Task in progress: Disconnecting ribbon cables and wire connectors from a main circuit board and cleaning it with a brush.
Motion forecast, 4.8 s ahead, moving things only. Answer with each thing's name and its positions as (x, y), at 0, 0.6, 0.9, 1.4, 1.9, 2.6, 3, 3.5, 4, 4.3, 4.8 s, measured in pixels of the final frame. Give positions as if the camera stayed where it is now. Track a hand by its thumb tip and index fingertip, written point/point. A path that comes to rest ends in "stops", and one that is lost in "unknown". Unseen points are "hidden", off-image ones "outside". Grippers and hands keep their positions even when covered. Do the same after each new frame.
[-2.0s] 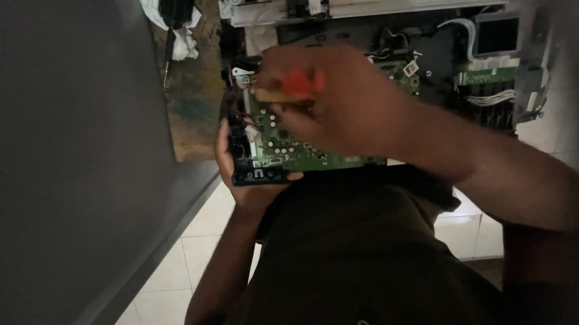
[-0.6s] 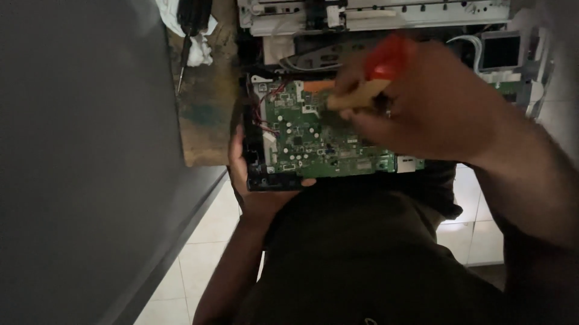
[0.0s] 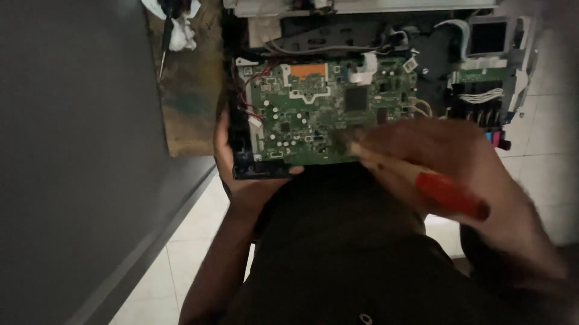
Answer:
wooden brush with red-tipped handle: (403, 172) (385, 194) (343, 202) (304, 183) (363, 191) (375, 172) (344, 153) (393, 191) (443, 157) (457, 162) (400, 177)
right hand: (366, 175)/(358, 141) (367, 179)/(347, 161) (318, 196)/(320, 176) (297, 182)/(284, 167) (336, 187)/(324, 174) (363, 165)/(357, 150) (333, 136)/(322, 121) (358, 151)/(353, 136) (399, 147)/(401, 130) (413, 148)/(411, 133) (373, 153)/(384, 149)

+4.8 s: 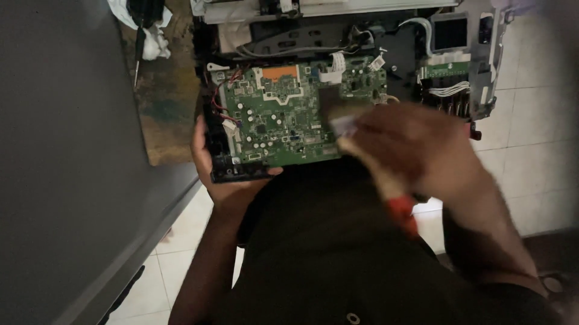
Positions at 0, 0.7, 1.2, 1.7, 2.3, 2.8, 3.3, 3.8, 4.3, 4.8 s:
wooden brush with red-tipped handle: (373, 169) (420, 156) (474, 165) (352, 212) (349, 186) (454, 139) (277, 197) (152, 103) (193, 106) hidden
left hand: (276, 170)/(202, 117) (277, 170)/(202, 120) (280, 169)/(204, 117) (277, 169)/(201, 116) (275, 171)/(202, 113) (237, 185)/(186, 133) (313, 206)/(296, 180) (172, 107)/(160, 131) (179, 105)/(168, 84) (236, 96)/(235, 74)
right hand: (346, 146)/(355, 142) (380, 155)/(381, 134) (414, 155)/(422, 132) (331, 187)/(338, 185) (321, 188)/(314, 170) (422, 157)/(441, 126) (279, 228)/(291, 214) (428, 145)/(433, 115) (427, 133)/(433, 113) (415, 137)/(412, 128)

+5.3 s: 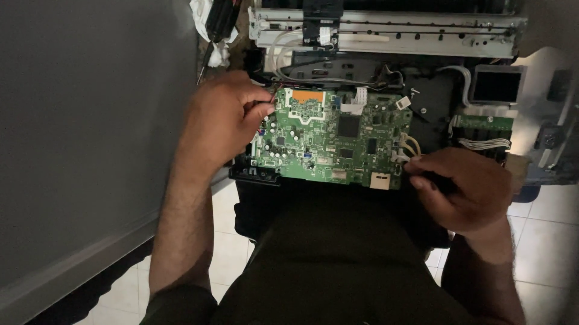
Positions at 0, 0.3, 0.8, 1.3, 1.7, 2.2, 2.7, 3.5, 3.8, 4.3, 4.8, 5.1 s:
white connector with red and black wires: (259, 133) (259, 133) (259, 133) (259, 133) (259, 133) (259, 133) (259, 133) (255, 131) (255, 129) (247, 124) (251, 118) (255, 118)
left hand: (272, 107)/(271, 106) (275, 108)/(277, 104) (285, 104)/(283, 100) (279, 102)/(282, 98) (281, 105)/(282, 101) (282, 104)/(279, 105) (262, 110)/(271, 99) (252, 122)/(254, 128) (245, 120)/(250, 124) (231, 128)/(234, 118) (243, 111)/(244, 117) (251, 111)/(248, 112)
right hand: (411, 176)/(413, 167) (412, 175)/(414, 165) (412, 171)/(413, 163) (412, 172)/(413, 161) (410, 170)/(413, 161) (409, 170)/(412, 160) (409, 172)/(411, 162) (408, 170)/(411, 158) (362, 183)/(363, 173) (280, 131)/(263, 119) (264, 119)/(257, 123) (265, 122)/(260, 126)

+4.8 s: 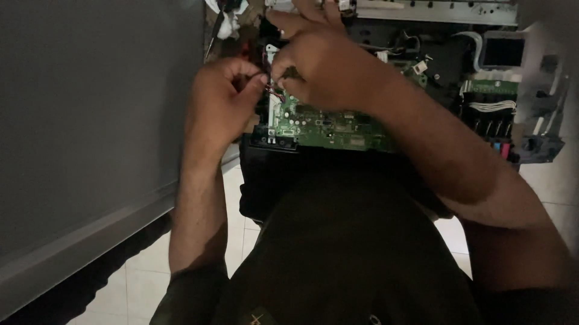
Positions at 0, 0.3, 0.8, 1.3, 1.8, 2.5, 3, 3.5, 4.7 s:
white connector with red and black wires: (270, 86) (274, 85) (276, 86) (279, 87) (282, 90) (279, 93) stops
left hand: (265, 76)/(266, 82) (272, 77)/(269, 78) (276, 75)/(273, 78) (278, 77)/(273, 78) (280, 94)/(272, 95) (277, 96)/(278, 94) (273, 94)/(279, 89) (274, 93)/(279, 89) (276, 97)/(272, 95)
right hand: (286, 84)/(279, 89) (286, 87)/(281, 92) (286, 86)/(285, 91) (290, 87)/(291, 91) (295, 84)/(290, 93) (294, 85)/(288, 94) (295, 84)/(289, 94) (295, 86)/(290, 97) (290, 90)/(284, 95)

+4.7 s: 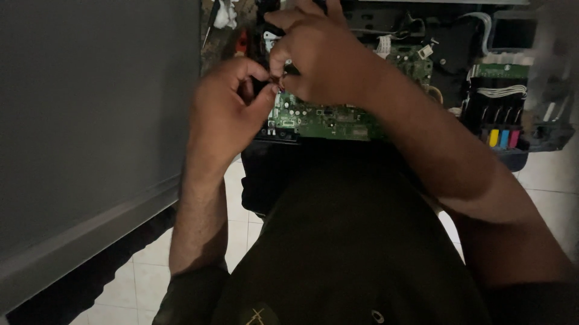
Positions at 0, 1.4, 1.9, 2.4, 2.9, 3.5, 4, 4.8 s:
left hand: (273, 87)/(270, 84) (267, 84)/(268, 82) (265, 87)/(267, 84) (269, 87)/(268, 82) (267, 85)/(268, 79) (269, 88)/(268, 86) (270, 90)/(270, 84) (267, 94)/(258, 92)
right hand: (288, 79)/(282, 84) (283, 87)/(281, 89) (288, 84)/(283, 87) (290, 84)/(282, 85) (288, 92)/(279, 89) (285, 88)/(286, 91) (285, 89)/(286, 89) (278, 85)/(288, 90)

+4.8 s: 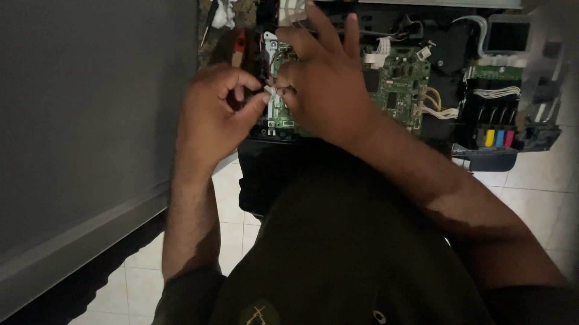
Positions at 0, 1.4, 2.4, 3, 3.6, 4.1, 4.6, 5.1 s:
left hand: (266, 94)/(258, 92) (264, 94)/(265, 92) (264, 95)/(269, 88) (263, 96)/(266, 94) (270, 98)/(272, 100) (269, 102)/(267, 109) (269, 102)/(267, 113) (269, 102)/(266, 114)
right hand: (277, 85)/(286, 91) (299, 92)/(290, 94) (290, 98)/(282, 95) (302, 106)/(274, 96) (299, 102)/(283, 98) (299, 104)/(276, 101) (299, 111)/(277, 102) (291, 107)/(277, 105)

